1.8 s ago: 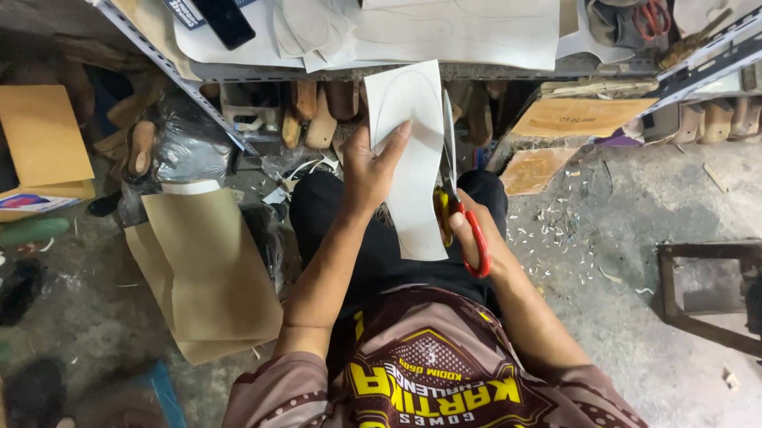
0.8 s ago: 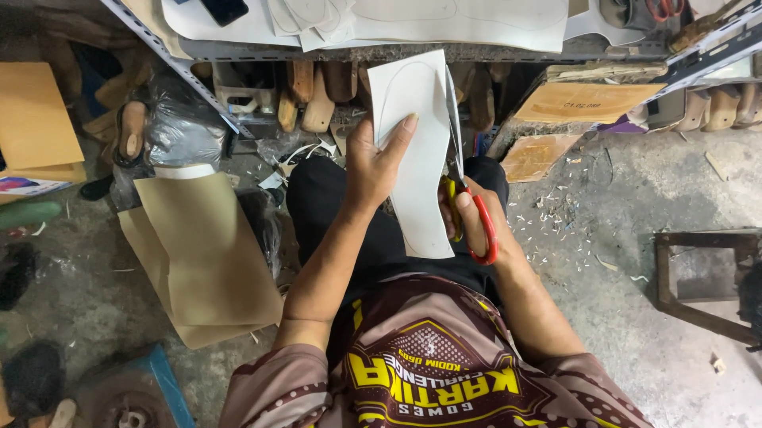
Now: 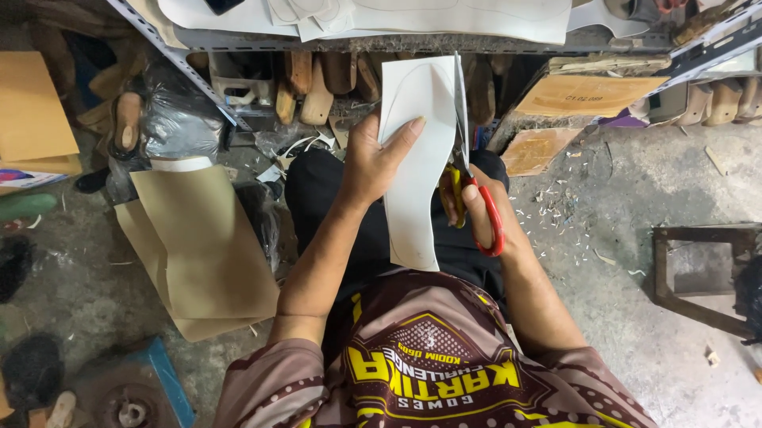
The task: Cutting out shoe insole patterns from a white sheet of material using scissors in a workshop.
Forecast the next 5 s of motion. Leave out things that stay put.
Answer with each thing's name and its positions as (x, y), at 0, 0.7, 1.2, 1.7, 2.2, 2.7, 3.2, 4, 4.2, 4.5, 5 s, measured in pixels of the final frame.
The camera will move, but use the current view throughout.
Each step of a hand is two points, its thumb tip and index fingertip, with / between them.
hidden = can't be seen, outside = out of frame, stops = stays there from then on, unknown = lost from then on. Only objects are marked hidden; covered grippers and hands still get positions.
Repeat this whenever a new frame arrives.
white insole pattern sheet: (416, 164) (408, 175) (400, 174) (398, 186) (394, 184) (383, 132) (365, 112) (371, 117) (369, 115) (362, 112) (352, 103)
scissors with red and yellow handles: (466, 174) (469, 170) (468, 171) (471, 176) (476, 180) (466, 156) (452, 162) (460, 161) (460, 159) (462, 163) (465, 169)
left hand: (423, 126)/(417, 136) (430, 135)/(420, 145) (417, 136)/(413, 144) (416, 155)/(406, 162) (415, 156)/(401, 164) (376, 97)/(418, 105) (425, 102)/(415, 98) (435, 106)/(451, 119) (428, 108)/(445, 116) (424, 110)/(439, 110) (427, 115)/(434, 128)
right hand: (467, 182)/(444, 202) (472, 186)/(446, 188) (469, 182)/(451, 200) (471, 196)/(459, 204) (475, 195)/(469, 212) (473, 163)/(441, 183) (453, 170)/(428, 179) (469, 179)/(432, 165) (468, 177)/(433, 169) (466, 175)/(435, 177) (471, 182)/(440, 185)

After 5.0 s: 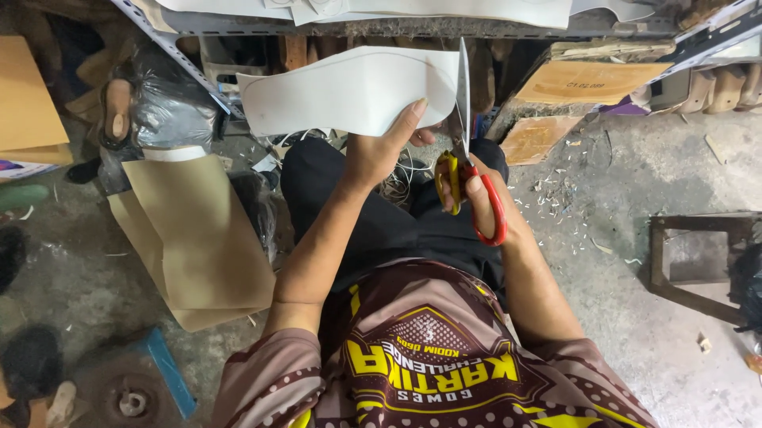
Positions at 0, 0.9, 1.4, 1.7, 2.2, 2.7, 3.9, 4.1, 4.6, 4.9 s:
white insole pattern sheet: (350, 92) (365, 55) (358, 54) (359, 51) (366, 45) (376, 52) (380, 59) (379, 60) (390, 65) (389, 66)
left hand: (427, 104)/(434, 119) (410, 82)/(415, 104) (422, 96)/(424, 102) (417, 99)/(420, 101) (412, 107)/(414, 109) (415, 117)/(418, 119) (400, 89)/(403, 98) (400, 91)/(403, 102) (405, 99)/(404, 112) (405, 99)/(402, 112)
right hand: (472, 174)/(440, 177) (470, 179)/(442, 195) (472, 177)/(438, 182) (473, 179)/(443, 189) (466, 189)/(456, 203) (466, 182)/(458, 204) (470, 183)/(443, 188) (469, 183)/(447, 191) (469, 185)/(449, 196) (466, 184)/(450, 200)

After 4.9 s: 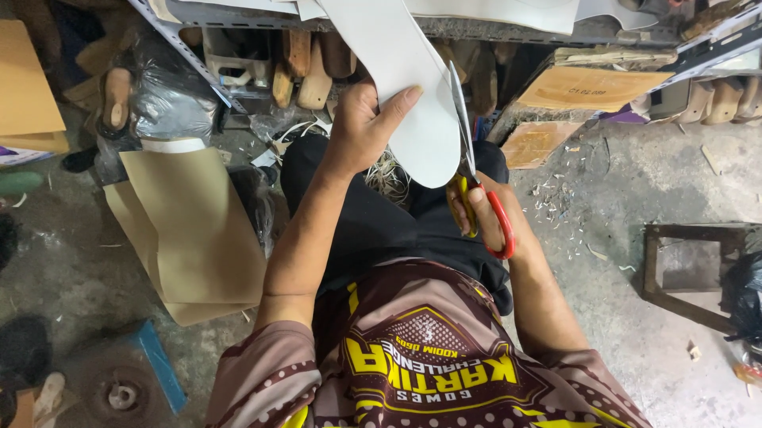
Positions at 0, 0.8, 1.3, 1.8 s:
white insole pattern sheet: (398, 64) (406, 72) (402, 69) (411, 74)
left hand: (413, 97)/(409, 111) (426, 102)/(403, 138) (401, 72)/(399, 86) (412, 81)/(406, 98)

